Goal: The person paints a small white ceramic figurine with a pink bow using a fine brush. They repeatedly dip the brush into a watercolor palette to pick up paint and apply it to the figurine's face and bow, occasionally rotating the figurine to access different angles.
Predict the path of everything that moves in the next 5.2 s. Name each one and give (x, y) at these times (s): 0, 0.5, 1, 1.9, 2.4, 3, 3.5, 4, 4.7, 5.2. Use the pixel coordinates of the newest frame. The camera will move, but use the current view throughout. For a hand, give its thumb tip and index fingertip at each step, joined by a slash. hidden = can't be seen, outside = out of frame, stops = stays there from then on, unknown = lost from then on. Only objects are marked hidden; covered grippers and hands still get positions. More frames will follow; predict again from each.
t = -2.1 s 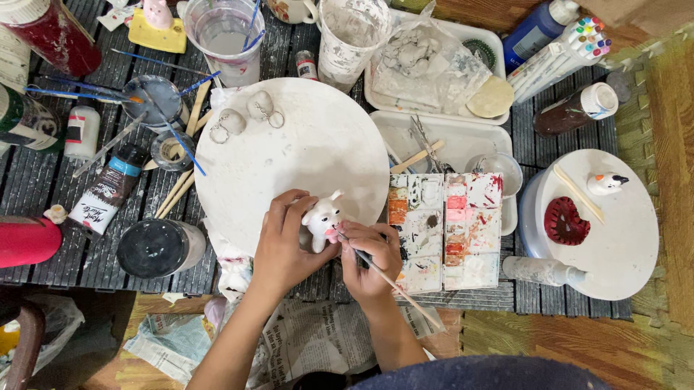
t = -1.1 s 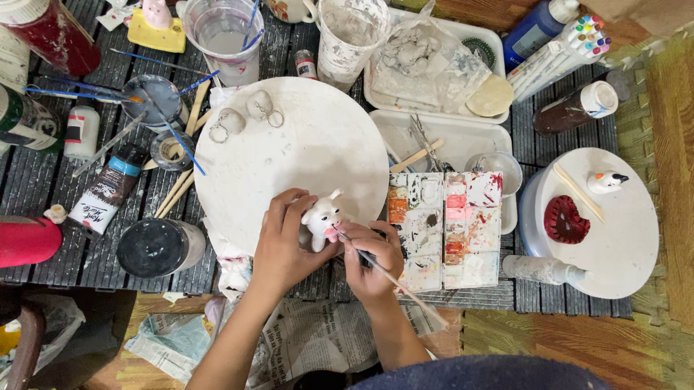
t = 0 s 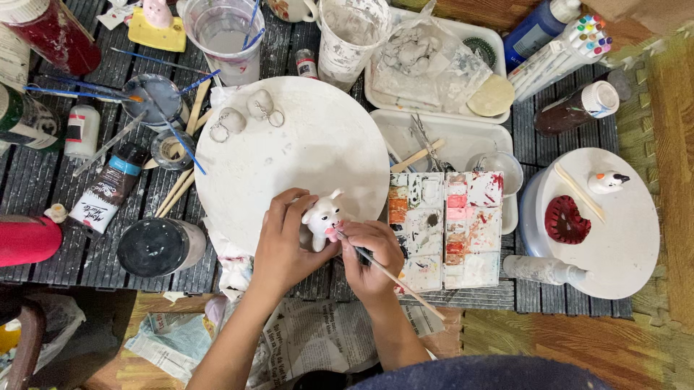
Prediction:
fine paintbrush with pale wooden handle: (389, 274) (398, 272) (398, 260) (396, 267) (501, 235) (524, 249) (475, 259) (480, 264) (468, 252) (397, 270)
left hand: (335, 240)/(312, 196) (338, 241)/(312, 197) (337, 240)/(312, 196) (337, 239)/(312, 196) (338, 240)/(317, 197) (345, 243)/(326, 199) stops
right hand: (344, 235)/(354, 238) (357, 236)/(366, 237) (354, 233)/(362, 234) (354, 235)/(365, 238) (442, 207)/(448, 203) (490, 225)/(487, 225) (454, 246)/(458, 242) (460, 246)/(463, 244) (454, 242)/(443, 237) (369, 254)/(376, 250)

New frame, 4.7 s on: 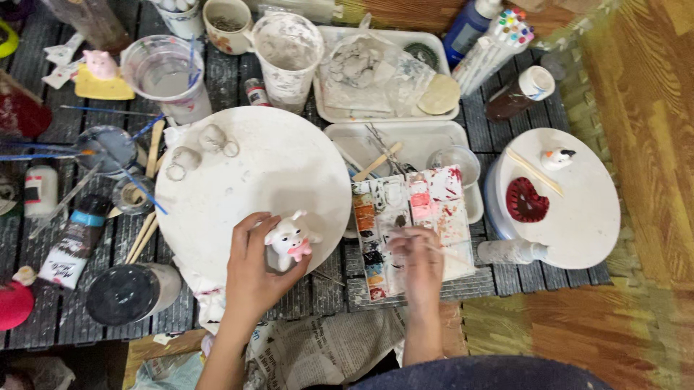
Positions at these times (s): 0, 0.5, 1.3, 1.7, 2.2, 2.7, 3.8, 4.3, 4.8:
fine paintbrush with pale wooden handle: (430, 246) (361, 275) (359, 276) (356, 282) (354, 285) (355, 285) stops
right hand: (416, 239)/(405, 236) (332, 264)/(339, 259) (329, 264)/(335, 258) (323, 266)/(331, 260) stops

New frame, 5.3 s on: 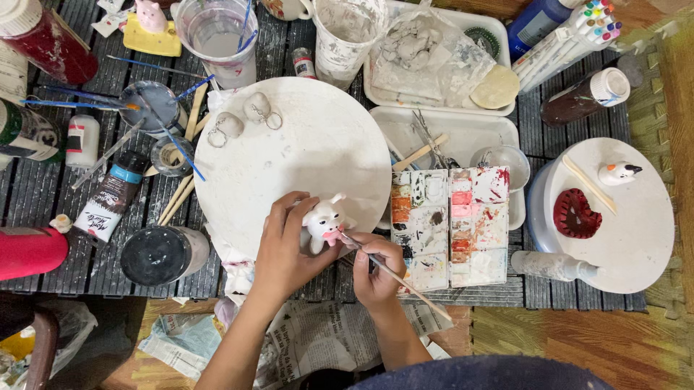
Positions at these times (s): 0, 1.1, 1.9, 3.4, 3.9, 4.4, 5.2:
fine paintbrush with pale wooden handle: (394, 274) (394, 273) (462, 287) (505, 270) (400, 269) (397, 268) (395, 272)
right hand: (358, 251)/(368, 246) (358, 247)/(364, 243) (432, 250)/(434, 248) (467, 238)/(469, 235) (365, 246)/(371, 243) (361, 243)/(368, 239) (358, 241)/(366, 239)

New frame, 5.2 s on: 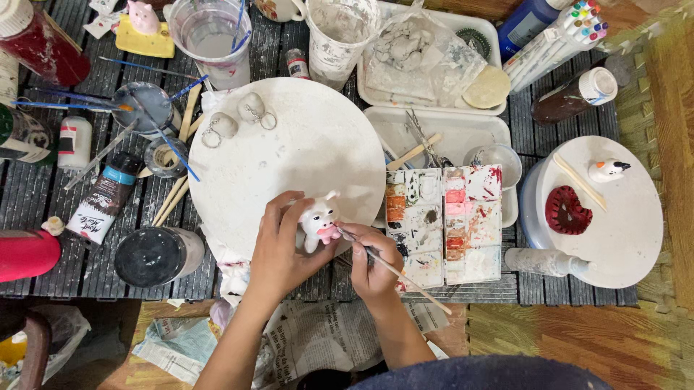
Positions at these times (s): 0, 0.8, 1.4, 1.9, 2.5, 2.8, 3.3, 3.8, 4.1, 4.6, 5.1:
fine paintbrush with pale wooden handle: (393, 270) (392, 269) (444, 283) (514, 265) (489, 248) (496, 258) (393, 277) (384, 277) stops
right hand: (355, 240)/(363, 238) (352, 239)/(360, 235) (409, 253)/(407, 249) (479, 240)/(480, 240) (454, 227)/(457, 227) (455, 229)/(455, 228) (356, 250)/(365, 247) (350, 245)/(359, 244) (347, 245)/(358, 244) stops

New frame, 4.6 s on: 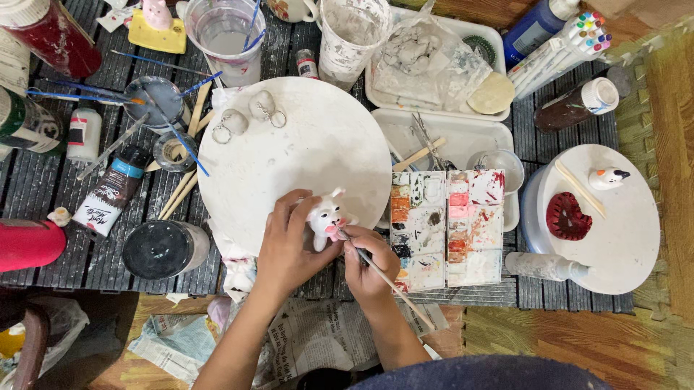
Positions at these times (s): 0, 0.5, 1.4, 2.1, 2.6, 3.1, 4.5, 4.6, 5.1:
fine paintbrush with pale wooden handle: (385, 277) (386, 278) (479, 293) (513, 296) (520, 307) (495, 296) (476, 278) (473, 273) (460, 253)
left hand: (338, 241)/(316, 197) (338, 240)/(316, 197) (330, 230)/(312, 187) (316, 276)/(287, 250) (259, 291)/(263, 280) (283, 295)/(278, 276) (279, 306)/(274, 302) (281, 307)/(276, 302) (320, 314)/(322, 305)
right hand: (346, 241)/(359, 239) (347, 242)/(359, 239) (453, 262)/(461, 260) (481, 273)/(483, 266) (501, 288)/(505, 280) (489, 282)/(484, 277) (464, 269)/(462, 265) (458, 266)/(459, 262) (438, 248)/(439, 246)

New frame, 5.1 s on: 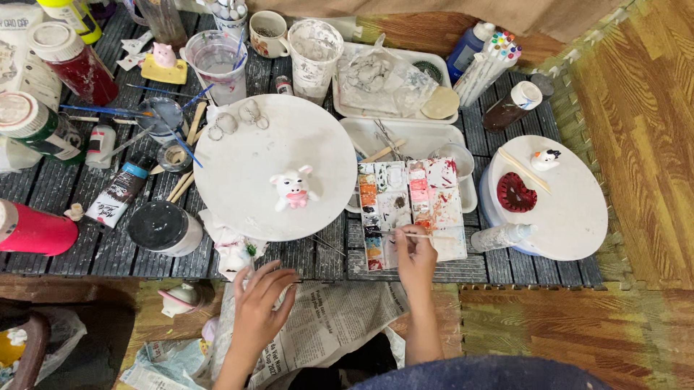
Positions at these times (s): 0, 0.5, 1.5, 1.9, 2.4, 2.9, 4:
fine paintbrush with pale wooden handle: (418, 235) (415, 232) (419, 233) (417, 235) (428, 240) (418, 234) (377, 260)
left hand: (293, 290)/(293, 278) (356, 292)/(362, 263) (362, 295)/(365, 256) stops
right hand: (398, 233)/(400, 232) (401, 230)/(402, 229) (399, 232)/(398, 230) (408, 233)/(405, 232) (415, 237)/(413, 235) (396, 235)/(396, 232) (367, 247)/(376, 245)

